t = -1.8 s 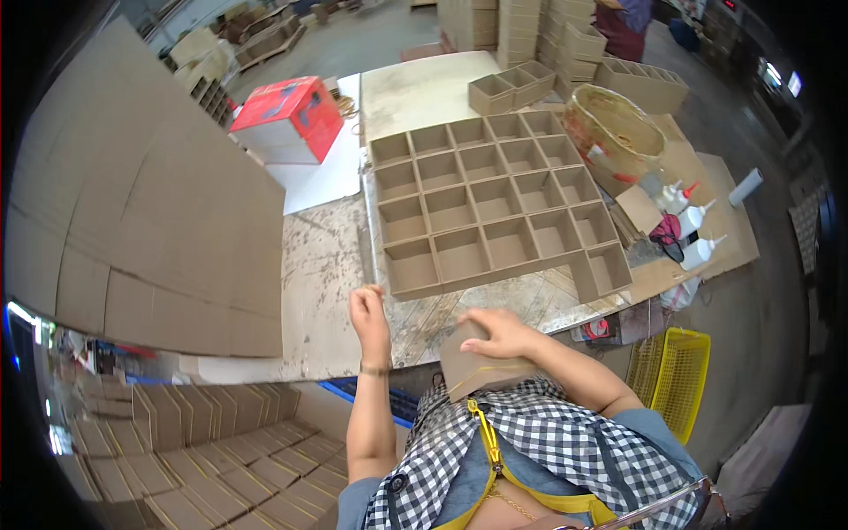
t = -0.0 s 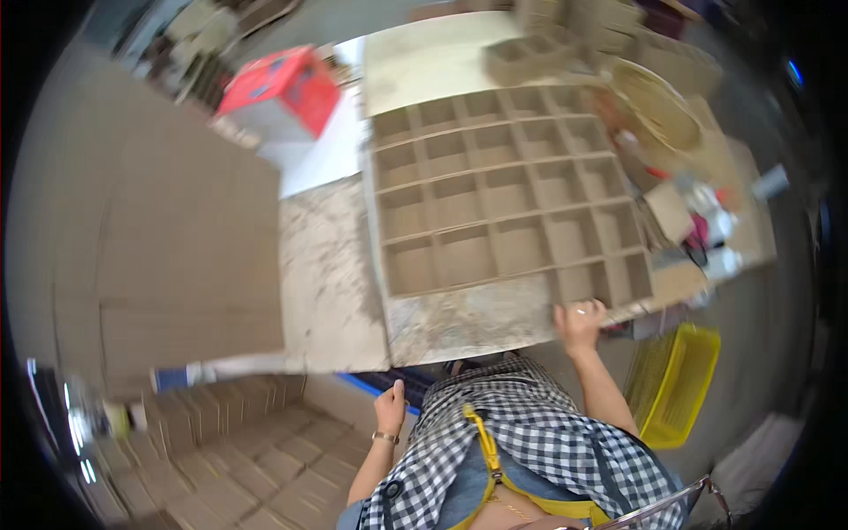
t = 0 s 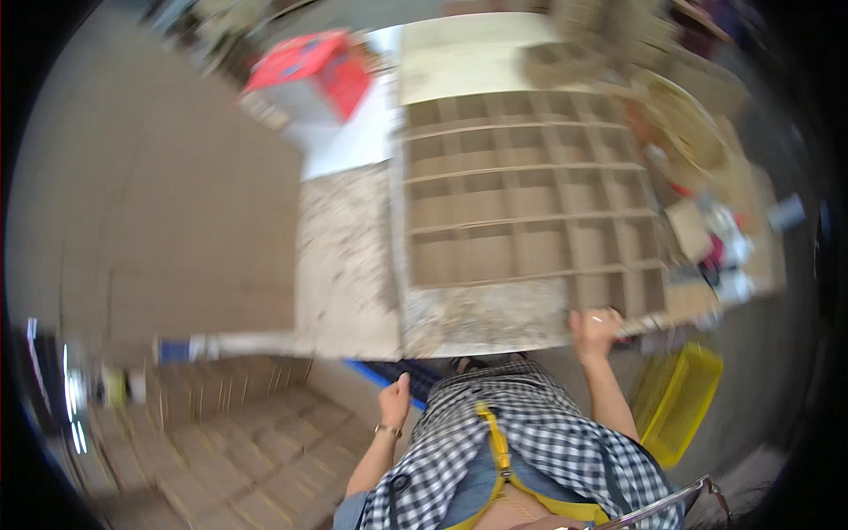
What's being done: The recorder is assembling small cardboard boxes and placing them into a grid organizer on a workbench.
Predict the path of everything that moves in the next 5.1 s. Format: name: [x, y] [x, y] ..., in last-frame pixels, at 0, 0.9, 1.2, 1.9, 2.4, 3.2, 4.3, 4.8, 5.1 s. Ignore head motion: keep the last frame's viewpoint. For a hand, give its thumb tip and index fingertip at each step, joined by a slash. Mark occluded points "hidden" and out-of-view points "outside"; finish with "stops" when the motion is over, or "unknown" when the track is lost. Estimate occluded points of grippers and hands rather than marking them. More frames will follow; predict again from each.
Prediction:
small open cardboard box: hidden [155, 393] [153, 397] [289, 389] [312, 376] [413, 365] [565, 275] [627, 305] [524, 326]
small open cardboard box: hidden [183, 383] [192, 386] [397, 394] [407, 345] stops
bunch of yellow rubber bands: hidden hidden hidden [304, 440] hidden hidden [473, 358] [305, 328] [367, 344]
left hand: [405, 376]/[406, 396] [185, 381]/[162, 396] [170, 384]/[160, 394] [331, 422]/[314, 426] [340, 387]/[333, 394] [382, 325]/[382, 327] [456, 403]/[449, 398] [301, 323]/[306, 330] [369, 342]/[377, 347]
right hand: [574, 318]/[585, 318] [459, 365]/[458, 362] [433, 372]/[432, 369] [383, 360]/[366, 323] [371, 347]/[362, 326] [375, 321]/[386, 312] [612, 207]/[569, 222] [681, 292]/[655, 279] [516, 366]/[526, 357]

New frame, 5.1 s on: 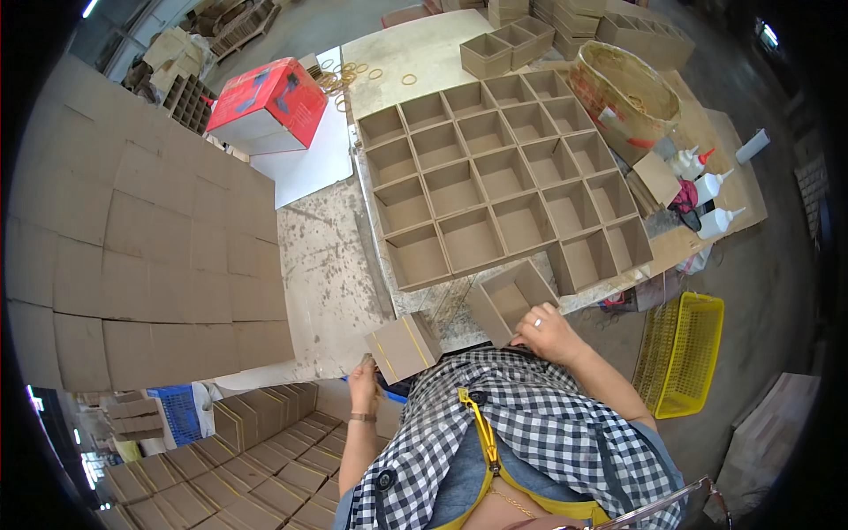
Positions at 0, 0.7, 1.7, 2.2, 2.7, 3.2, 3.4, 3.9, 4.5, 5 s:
small open cardboard box: [514, 302] [538, 275] stops
small open cardboard box: [403, 347] [409, 347] [496, 301] [499, 320] [489, 333] [445, 361] [437, 372] [400, 328] [415, 342] [413, 336]
bunch of yellow rubber bands: [367, 359] [373, 355] [429, 301] [439, 308] [465, 291] [433, 275] [417, 302] [400, 339] [412, 376] [361, 368]
left hand: [369, 357]/[378, 360] [382, 353]/[388, 352] [432, 320]/[427, 299] [452, 316]/[447, 306] [450, 313]/[450, 297] [416, 282]/[412, 274] [409, 309]/[417, 304] [396, 367]/[388, 358] [407, 411]/[396, 407] [358, 371]/[359, 374]
right hand: [516, 344]/[524, 333] [530, 316]/[530, 305] [483, 211]/[470, 227] [482, 268]/[492, 269] [472, 300]/[488, 289] [409, 358]/[410, 297] [439, 395]/[410, 339] [403, 329]/[429, 299] [412, 322]/[427, 313] [446, 364]/[437, 365]

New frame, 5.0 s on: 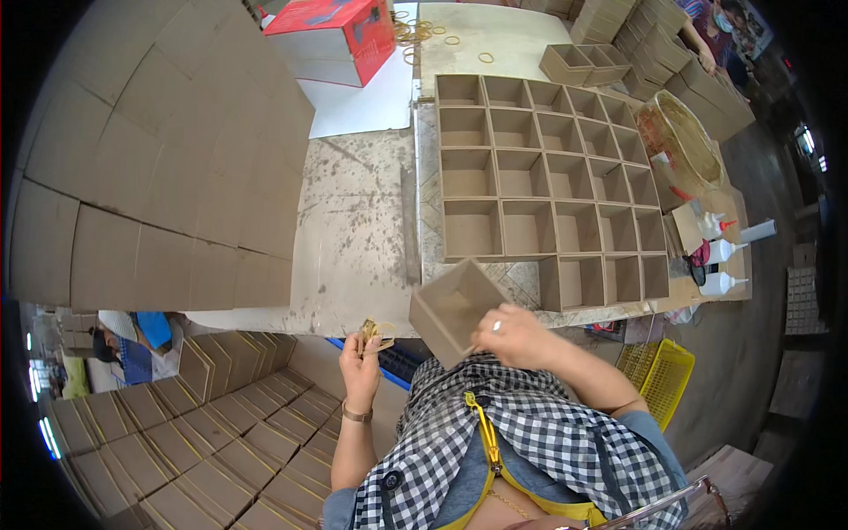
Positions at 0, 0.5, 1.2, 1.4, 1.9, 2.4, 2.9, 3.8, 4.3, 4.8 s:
small open cardboard box: [458, 310] [520, 284] [529, 285] stops
small open cardboard box: [203, 366] [203, 366] [203, 366] [203, 366] [203, 366] [203, 366] [199, 367] [474, 344] [482, 305] [484, 358]
bunch of yellow rubber bands: [372, 334] [426, 318] [683, 134] [689, 155] hidden hidden hidden hidden hidden hidden
bunch of yellow rubber bands: hidden hidden hidden hidden hidden hidden hidden hidden [458, 335] [454, 394]
left hand: [376, 337]/[375, 341] [433, 322]/[427, 325] [683, 133]/[679, 124] [690, 129]/[692, 123] [581, 187]/[588, 170] [235, 394]/[201, 392] [204, 363]/[200, 367] [425, 337]/[422, 326] [473, 358]/[470, 347] [468, 407]/[461, 407]
right hand: [486, 346]/[479, 345] [520, 324]/[516, 316] [609, 312]/[607, 310] [619, 323]/[617, 323] [594, 305]/[593, 305] [477, 365]/[476, 363] [445, 373]/[443, 370] [422, 316]/[413, 313] [448, 245]/[463, 260] [504, 350]/[487, 332]

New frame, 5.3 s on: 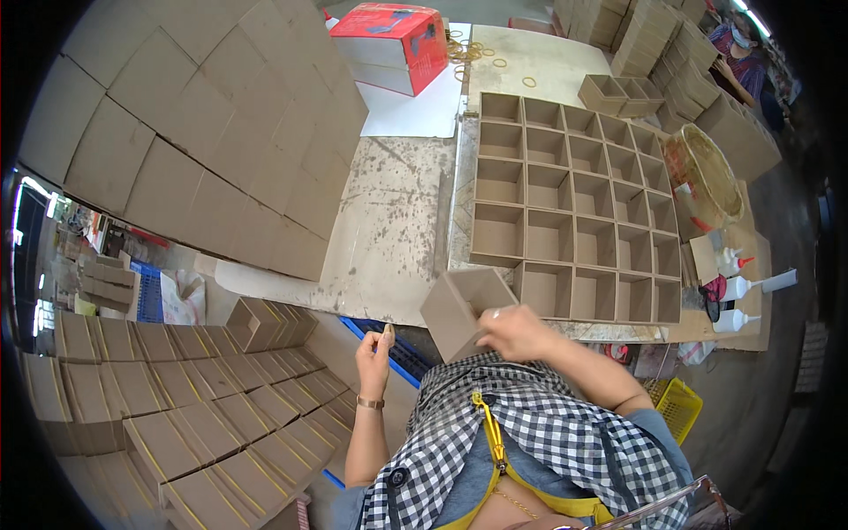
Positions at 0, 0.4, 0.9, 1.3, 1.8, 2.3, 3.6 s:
small open cardboard box: [468, 311] [494, 284] stops
small open cardboard box: [250, 322] [250, 322] [250, 322] [250, 324] [384, 333] [476, 314] [425, 284]
bunch of yellow rubber bands: [388, 331] [396, 345] [390, 354] [383, 364] [373, 379] [436, 359] [405, 357]
left hand: [386, 333]/[387, 345] [382, 329]/[388, 343] [276, 319]/[249, 316] [262, 329]/[265, 328] [375, 354]/[380, 360] [482, 361]/[457, 327] [405, 347]/[402, 356]
right hand: [484, 342]/[485, 332] [488, 318]/[482, 309] [492, 324]/[490, 311] [490, 333]/[493, 329] [379, 298]/[359, 276] [452, 263]/[464, 276] [445, 325]/[439, 320]

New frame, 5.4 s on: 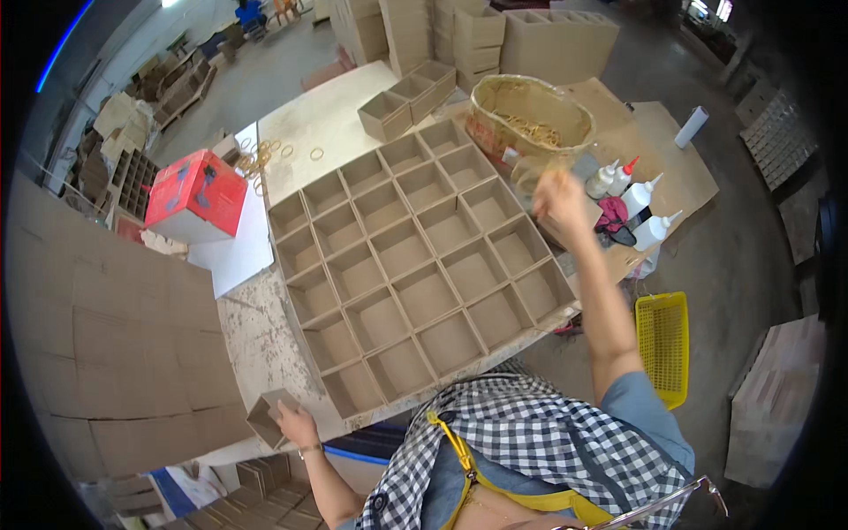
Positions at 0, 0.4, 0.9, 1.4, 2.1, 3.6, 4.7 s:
small open cardboard box: [500, 317] [500, 317] [500, 317] [494, 323] [463, 257] [415, 167] [412, 167]
small open cardboard box: [452, 343] [452, 343] [452, 343] [449, 349] [403, 300] [368, 193] [369, 193]
small open cardboard box: [401, 368] [401, 368] [401, 368] [401, 371] [338, 335] [319, 220] [323, 220]
small open cardboard box: [352, 390] [352, 390] [352, 390] [341, 396] [266, 375] [262, 247] [266, 250]
small open cardboard box: [274, 417] [263, 425] stops
block of open cardboard boxes: [425, 295] [425, 295] [425, 295] [427, 305] [375, 246] [356, 164] [355, 163]
left hand: [299, 409]/[278, 402] [280, 418]/[273, 409] [389, 360]/[361, 336] [375, 364]/[375, 354] [305, 328]/[304, 315] [303, 213]/[296, 206] [309, 216]/[296, 204]
right hand: [541, 175]/[541, 189] [550, 181]/[547, 176] [510, 301]/[501, 267] [505, 299]/[499, 289] [477, 223]/[474, 210] [419, 155]/[424, 142] [416, 157]/[423, 141]

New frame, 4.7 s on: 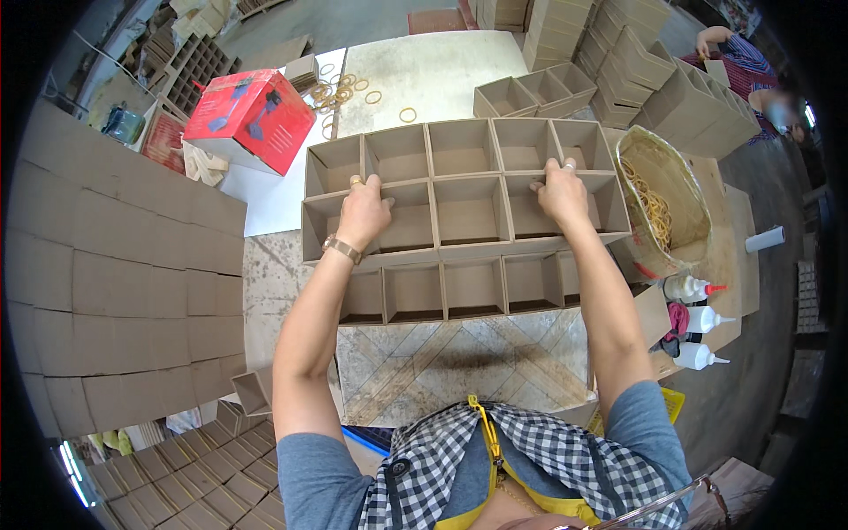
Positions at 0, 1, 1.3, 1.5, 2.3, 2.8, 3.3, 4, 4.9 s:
small open cardboard box: [254, 391] [254, 391] [258, 391] [271, 388] [574, 337] stops
small open cardboard box: [235, 417] [235, 417] [235, 417] [235, 417] [235, 417] [235, 417] [236, 423] hidden [436, 419]
left hand: [388, 201]/[376, 180] [315, 363]/[308, 355] [279, 397]/[266, 394] [291, 394]/[286, 393] [351, 410]/[350, 401] [288, 411]/[277, 402] [248, 411]/[237, 409] [249, 445]/[246, 446] [403, 398]/[399, 395]
right hand: [536, 186]/[550, 171] [550, 290]/[555, 267] [555, 293]/[564, 270] [516, 335]/[510, 323] [570, 357]/[574, 359] [601, 352]/[608, 330] [434, 421]/[428, 412] [398, 429]/[401, 422] [413, 385]/[415, 374]

